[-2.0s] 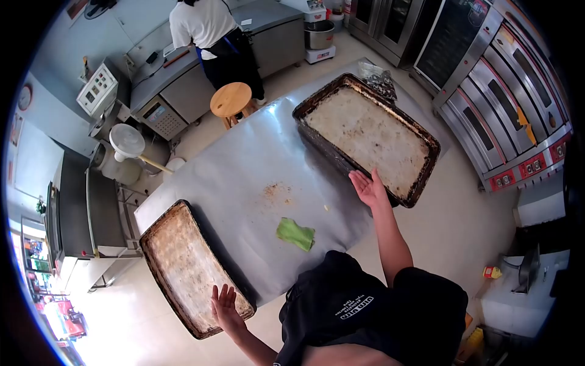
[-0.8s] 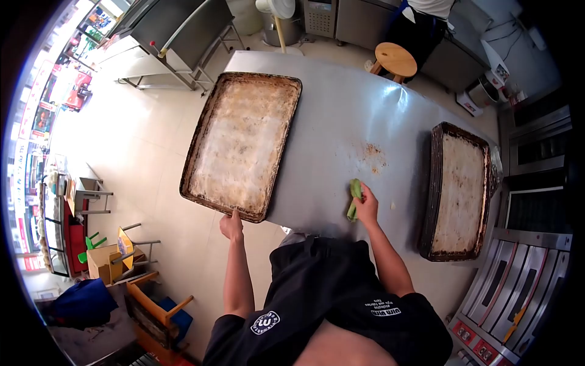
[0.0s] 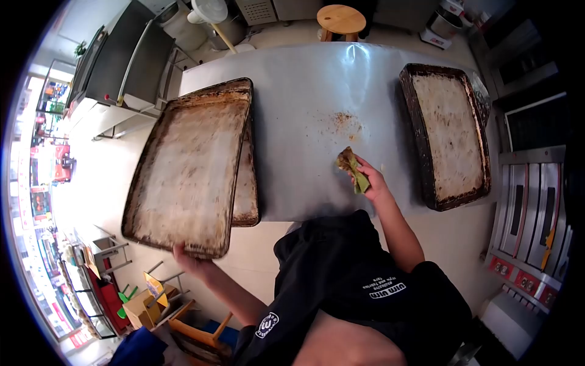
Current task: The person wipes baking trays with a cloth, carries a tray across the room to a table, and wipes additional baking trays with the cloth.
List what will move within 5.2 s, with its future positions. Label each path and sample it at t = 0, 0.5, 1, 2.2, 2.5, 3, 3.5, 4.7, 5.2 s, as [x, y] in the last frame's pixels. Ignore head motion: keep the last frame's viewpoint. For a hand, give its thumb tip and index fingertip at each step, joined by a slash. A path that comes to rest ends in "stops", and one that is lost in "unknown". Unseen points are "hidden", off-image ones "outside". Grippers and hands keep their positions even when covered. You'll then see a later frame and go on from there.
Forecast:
green cleaning cloth: [354, 170] [345, 160] [223, 240] [216, 166] [206, 230] [243, 163] [135, 101] [192, 152] [244, 144]
worn metal baking tray: [190, 169] [185, 140] [208, 132] [212, 147] [221, 145] [213, 141] [231, 148] [238, 137] [227, 147]
left hand: [181, 242]/[178, 232] [188, 233]/[152, 224] [195, 224]/[169, 207] [169, 195]/[150, 183] [175, 191]/[155, 178] [173, 199]/[155, 185] [213, 217]/[180, 198] [211, 224]/[180, 197] [205, 227]/[177, 201]
right hand: [358, 166]/[352, 154] [353, 158]/[346, 145] [248, 233]/[230, 238] [230, 168]/[210, 155] [224, 242]/[204, 232] [259, 180]/[245, 165] [155, 122]/[128, 111] [212, 172]/[193, 152] [254, 161]/[235, 150]

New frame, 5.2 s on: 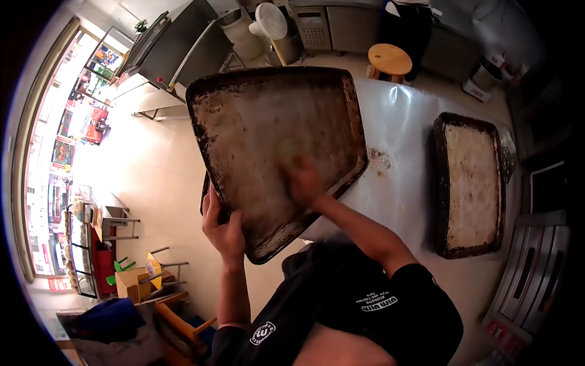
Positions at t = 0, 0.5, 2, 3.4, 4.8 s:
green cleaning cloth: [288, 153] [315, 67] [375, 133] [374, 191] [446, 231]
worn metal baking tray: [274, 151] [280, 150] [286, 146] [290, 141] [336, 135]
left hand: [235, 214]/[217, 184] [247, 220]/[230, 189] [243, 222]/[227, 198] [252, 222]/[232, 198] [239, 186]/[224, 159]
right hand: [291, 172]/[277, 158] [304, 98]/[291, 78] [361, 146]/[364, 133] [363, 193]/[374, 177] [380, 203]/[374, 199]

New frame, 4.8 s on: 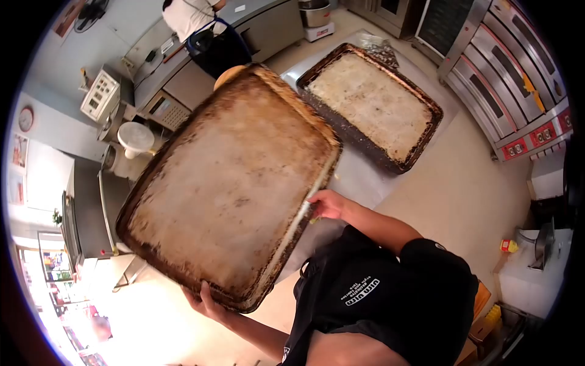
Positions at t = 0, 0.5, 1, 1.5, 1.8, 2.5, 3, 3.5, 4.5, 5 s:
green cleaning cloth: [314, 220] [314, 220] [314, 220] [314, 220] [239, 227] [286, 210] [280, 211] [286, 185] [274, 207] [274, 212]
worn metal baking tray: [233, 188] [362, 126] [364, 102] stops
left hand: [203, 285]/[181, 276] [261, 245]/[254, 222] [250, 257]/[247, 245] [254, 297]/[263, 302] [256, 293]/[264, 297] stops
right hand: [309, 197]/[302, 199] [386, 176]/[381, 175] [339, 131]/[323, 137] [316, 205]/[319, 203] [303, 203]/[307, 200] [334, 203]/[341, 196] [331, 194]/[331, 192] [338, 174]/[339, 173] [329, 204]/[327, 198] [332, 200]/[325, 189]

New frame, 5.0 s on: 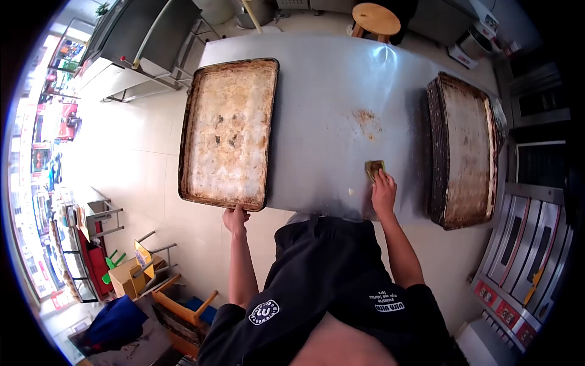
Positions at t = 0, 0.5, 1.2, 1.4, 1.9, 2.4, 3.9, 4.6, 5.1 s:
green cleaning cloth: [375, 171] [380, 168] [377, 163] [356, 142] hidden hidden [331, 131] [340, 119] [324, 115]
baking tray with dark burnt spots: [229, 134] [214, 143] [203, 132] [230, 132] [246, 126] [249, 129] [253, 117] [262, 113] [263, 125]
left hand: [240, 203]/[240, 205] [199, 199]/[197, 195] [203, 226]/[179, 208] [217, 207]/[191, 185] [230, 224]/[195, 194] [234, 230]/[208, 205] [201, 178]/[177, 163] [215, 186]/[186, 164] [221, 210]/[190, 183]
right hand: [373, 186]/[378, 173] [384, 182]/[384, 167] [382, 163]/[376, 153] [355, 148]/[353, 135] [190, 128]/[159, 120] [298, 60]/[293, 47] [337, 140]/[330, 133] [345, 123]/[343, 108] [328, 119]/[325, 102]

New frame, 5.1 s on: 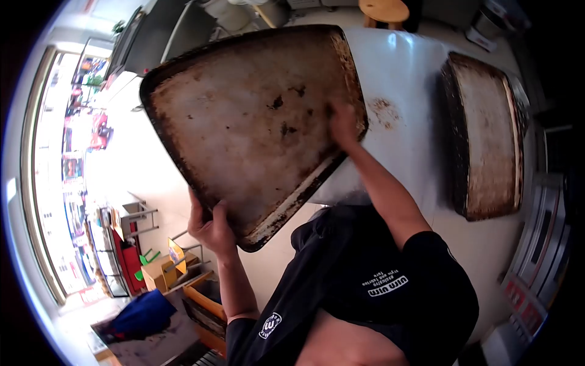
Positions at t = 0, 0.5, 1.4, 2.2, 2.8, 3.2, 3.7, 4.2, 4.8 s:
green cleaning cloth: [331, 111] [255, 93] [213, 64] [304, 49] [346, 49] [349, 89] [350, 138] [374, 148] [367, 159]
baking tray with dark burnt spots: [258, 126] [255, 126] [251, 121] [258, 112] [256, 103] [252, 102] [273, 112] [268, 118] [284, 95]
left hand: [220, 203]/[194, 181] [223, 207]/[196, 185] [224, 216]/[197, 189] [226, 215]/[200, 193] [229, 215]/[206, 192] [229, 211]/[206, 192] [231, 209]/[212, 188] [235, 215]/[216, 195] [250, 234]/[224, 229]
right hand: [334, 114]/[329, 98] [277, 115]/[259, 105] [243, 79]/[220, 70] [352, 98]/[346, 84] [353, 53]/[346, 36] [369, 118]/[368, 103] [355, 150]/[345, 143] [379, 157]/[377, 146] [330, 76]/[349, 66]

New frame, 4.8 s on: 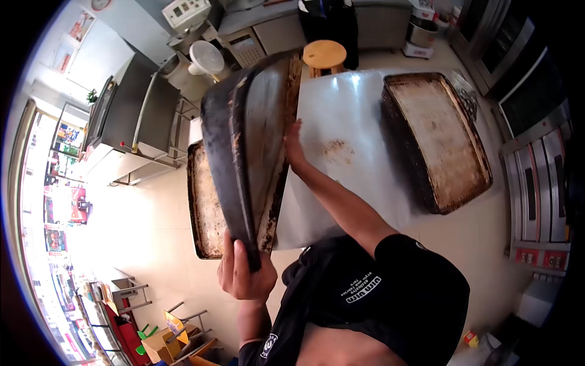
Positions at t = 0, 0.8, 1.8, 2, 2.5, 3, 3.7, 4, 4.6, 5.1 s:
green cleaning cloth: [335, 190] [329, 206] [329, 206] [329, 206] [322, 195] [337, 194] [330, 185] stops
baking tray with dark burnt spots: [256, 146] [256, 135] [417, 129] stops
speckled metal baking tray: [207, 201] [207, 201] [207, 201] [188, 174] [181, 188] [162, 196] [162, 211] [166, 208] [175, 195] [201, 171]
left hand: [250, 250]/[231, 237] [177, 211]/[169, 195] [239, 222]/[245, 220] [226, 251]/[231, 262] [230, 249]/[235, 261] [217, 250]/[223, 258] [238, 253]/[242, 257] [227, 256]/[242, 254] [213, 263]/[231, 253] [210, 246]/[218, 237]
right hand: [288, 127]/[302, 116] [339, 184]/[330, 178] [429, 141]/[406, 137] [349, 189]/[351, 186] [315, 207]/[315, 194] [338, 196]/[332, 190] [334, 193]/[328, 187] [334, 193]/[328, 187] [337, 194]/[330, 188] [338, 199]/[332, 191]

